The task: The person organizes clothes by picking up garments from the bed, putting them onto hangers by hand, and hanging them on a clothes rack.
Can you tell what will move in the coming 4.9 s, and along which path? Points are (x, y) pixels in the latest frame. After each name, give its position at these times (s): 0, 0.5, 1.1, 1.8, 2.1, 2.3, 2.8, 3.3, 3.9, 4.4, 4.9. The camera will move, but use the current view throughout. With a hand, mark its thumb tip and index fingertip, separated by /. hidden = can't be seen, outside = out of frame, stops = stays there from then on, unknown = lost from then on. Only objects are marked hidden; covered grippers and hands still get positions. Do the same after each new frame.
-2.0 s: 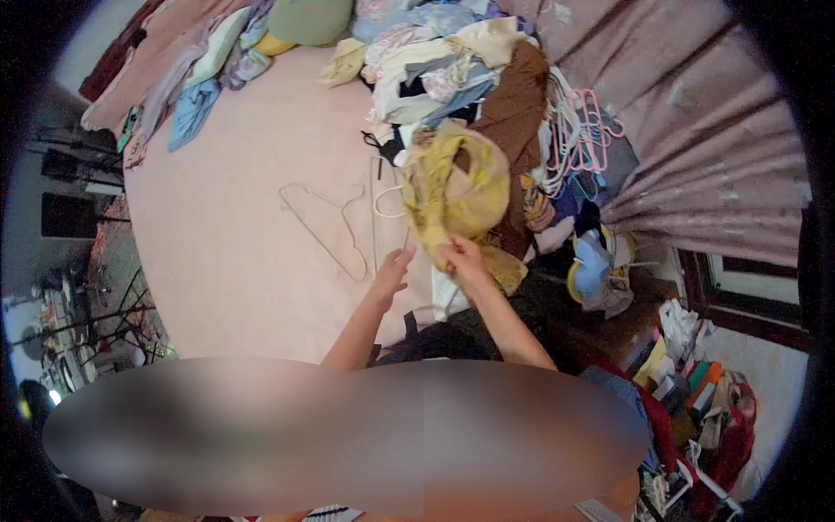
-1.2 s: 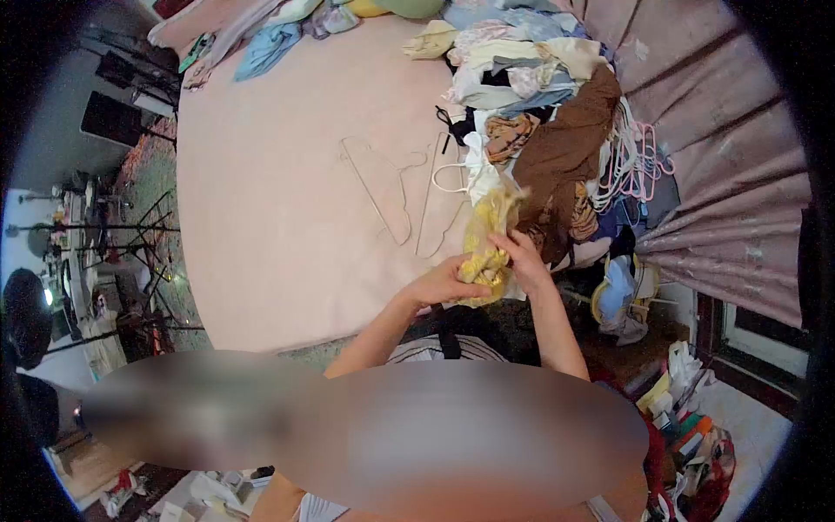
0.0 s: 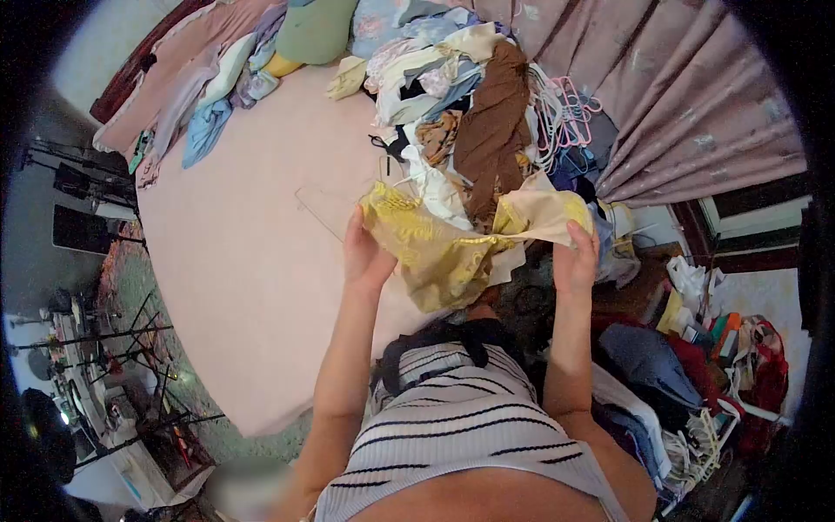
yellow lace sleeveless top: (450, 248) (582, 196) (602, 237) (651, 343) (635, 311) (631, 295) (624, 272) (597, 243) (502, 190) (450, 177) (538, 280)
left hand: (355, 209)/(384, 194) (520, 117)/(526, 110) (612, 219)/(615, 207) (712, 243)/(704, 245) (681, 266)/(684, 264) (662, 251)/(681, 246) (637, 229)/(665, 214) (634, 216)/(631, 212) (480, 48)/(457, 81) (359, 15)/(401, 24) (523, 234)/(522, 236)
right hand: (571, 224)/(569, 200) (665, 189)/(654, 173) (619, 267)/(615, 267) (748, 383)/(757, 353) (717, 303)/(708, 281) (692, 290)/(695, 273) (677, 261)/(681, 247) (597, 249)/(627, 216) (540, 246)/(541, 235) (517, 249)/(519, 236) (540, 237)/(539, 232)

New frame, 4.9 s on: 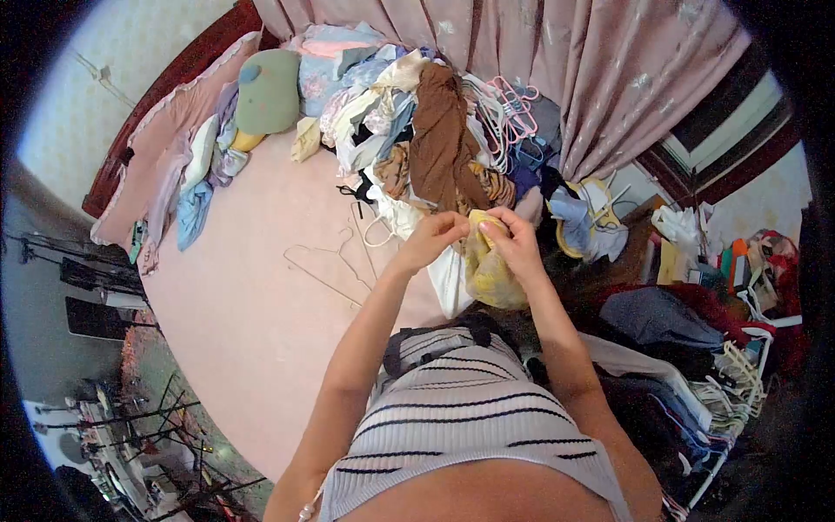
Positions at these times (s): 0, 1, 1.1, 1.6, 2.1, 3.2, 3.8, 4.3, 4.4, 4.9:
yellow lace sleeveless top: (492, 268) (475, 275) (477, 279) (469, 256) (482, 231) (555, 229) (534, 186) (511, 183) (511, 179) (528, 161)
white plastic hanger: hidden hidden hidden hidden hidden hidden hidden (496, 114) (494, 115) (534, 85)
left hand: (466, 230)/(470, 233) (459, 230)/(453, 232) (463, 229)/(456, 230) (404, 211)/(398, 212) (390, 183)/(394, 186) (502, 223)/(502, 222) (521, 193)/(510, 209) (507, 169)/(506, 181) (507, 166)/(505, 177) (486, 144)/(496, 151)
right hand: (481, 227)/(480, 223) (471, 240)/(482, 235) (473, 242)/(483, 238) (501, 247)/(514, 247) (553, 201)/(557, 200) (623, 210)/(609, 188) (541, 134)/(537, 139) (498, 147)/(504, 136) (499, 142)/(506, 134) (544, 114)/(537, 117)

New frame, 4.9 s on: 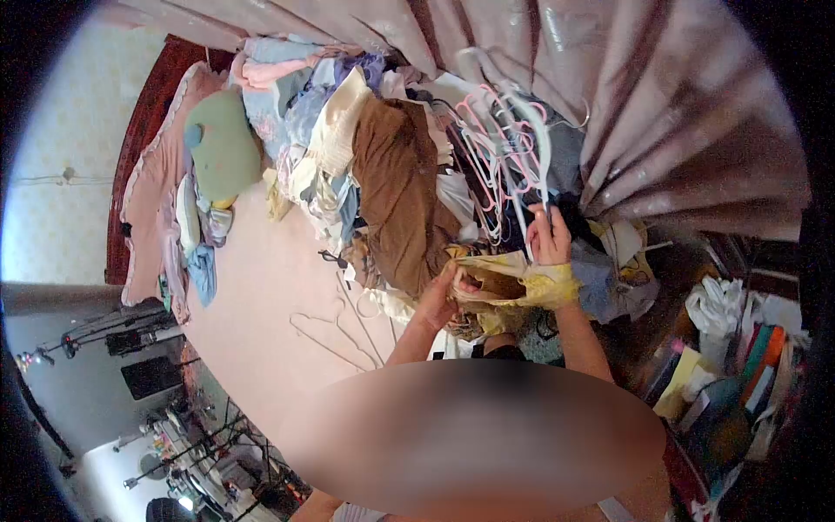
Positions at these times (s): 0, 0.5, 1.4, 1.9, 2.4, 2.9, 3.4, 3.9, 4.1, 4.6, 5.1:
yellow lace sleeveless top: (511, 284) (494, 363) (456, 447) (456, 457) (428, 419) (403, 365) (383, 407) (318, 398) stops
white plastic hanger: (528, 150) (403, 360) (471, 463) (479, 418) (421, 369) (342, 320) (354, 336) (303, 358) stops
brown collared shirt: (397, 189) (397, 189) (397, 189) (397, 189) (397, 189) (397, 189) (397, 189) (397, 189) (397, 189) (397, 189) (405, 206)
left hand: (452, 263)/(468, 267) (412, 320)/(413, 336) (372, 425)/(374, 406) (361, 495)/(358, 477) (331, 441)/(326, 428) (437, 440)/(435, 399) (374, 469)/(382, 453) (323, 450)/(322, 446) (323, 435)/(326, 428) (339, 383)/(345, 374) (403, 335)/(410, 327)
right hand: (543, 214)/(532, 215) (465, 435)/(468, 419) outside (516, 510)/(518, 504) (482, 474)/(485, 466) (447, 454)/(454, 446) (374, 393)/(385, 390) (310, 383)/(312, 370) (345, 389)/(346, 375) (414, 321)/(422, 311) (424, 182)/(434, 169)

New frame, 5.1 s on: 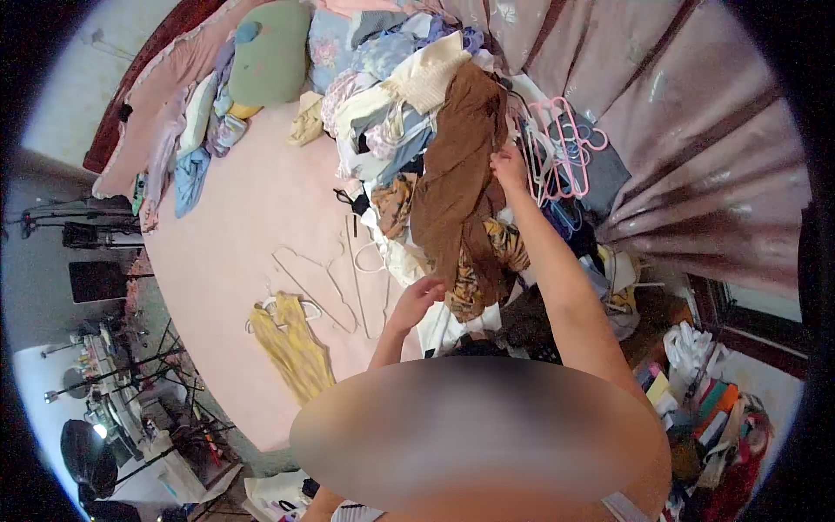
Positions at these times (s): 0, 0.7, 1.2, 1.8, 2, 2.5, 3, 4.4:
brown collared shirt: (459, 170) (467, 179) (398, 324) (372, 402) (377, 387) (393, 360) (451, 298) (465, 253)
left hand: (438, 286)/(443, 281) (450, 219)/(444, 209) (330, 342)/(352, 330) (346, 394)/(349, 371) (338, 378)/(343, 360) (332, 331)/(334, 319) (410, 285)/(423, 281) (428, 226)/(429, 206)
right hand: (491, 154)/(500, 147) (440, 216)/(440, 200) (437, 270)/(439, 250) (358, 396)/(351, 384) (391, 378)/(386, 364) (462, 354)/(460, 330) (527, 260)/(514, 253) (591, 223)/(591, 224)

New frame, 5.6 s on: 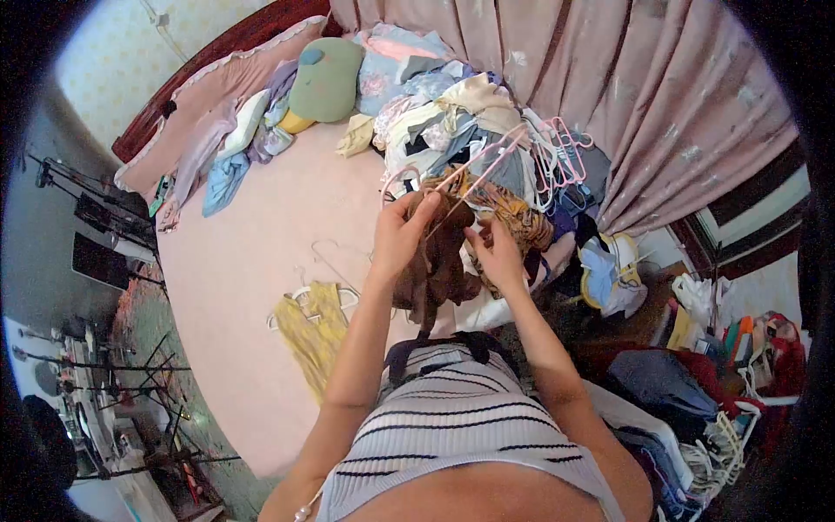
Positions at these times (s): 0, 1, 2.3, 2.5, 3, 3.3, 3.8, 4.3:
brown collared shirt: (437, 258) (410, 254) (434, 250) (434, 252) (439, 247) (433, 245) (399, 233) (321, 346)
pink plastic hanger: (457, 183) (366, 191) (437, 192) (430, 199) (414, 193) (413, 192) (367, 181) (268, 286)
left hand: (435, 200)/(436, 211) (380, 205)/(384, 203) (310, 200)/(310, 195) (382, 216)/(382, 207) (368, 209)/(367, 212) (321, 193)/(329, 197) (396, 292)/(390, 268) (318, 397)/(316, 381)
right hand: (470, 231)/(482, 227) (461, 249)/(454, 233) (500, 208)/(503, 199) (502, 197)/(505, 192) (510, 204)/(517, 186) (511, 211)/(517, 204) (448, 208)/(447, 199) (324, 289)/(332, 292)

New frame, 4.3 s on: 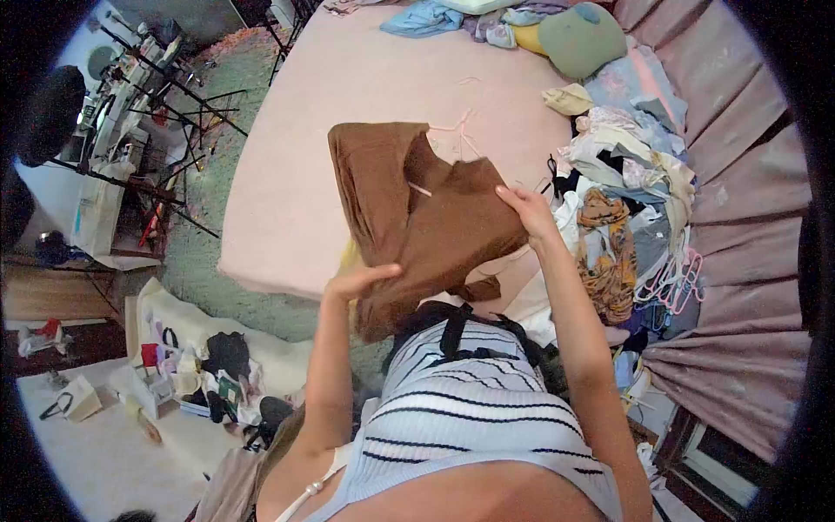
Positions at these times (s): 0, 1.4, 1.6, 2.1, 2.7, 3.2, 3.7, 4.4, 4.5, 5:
brown collared shirt: (417, 222) (431, 232) stops
orange floral long-sleeved top: hidden (610, 261) (609, 263) (659, 280) (661, 264) (649, 271) (649, 213) (660, 176) (649, 176) (629, 176)
left hand: (404, 271)/(401, 251) (605, 269)/(596, 265) (603, 268)/(595, 263) (624, 244)/(625, 239) (643, 183)/(646, 178) (641, 266)/(647, 249) (679, 126)/(703, 151) (689, 76)/(704, 100) (672, 67)/(682, 88) (670, 82)/(676, 103)
right hand: (500, 191)/(496, 198) (622, 258)/(630, 255) (614, 261)/(618, 259) (701, 283)/(700, 278) (721, 295)/(722, 288) (732, 234)/(730, 217) (690, 256)/(693, 241) (738, 262)/(731, 241) (766, 286)/(764, 261) (780, 290)/(776, 259)

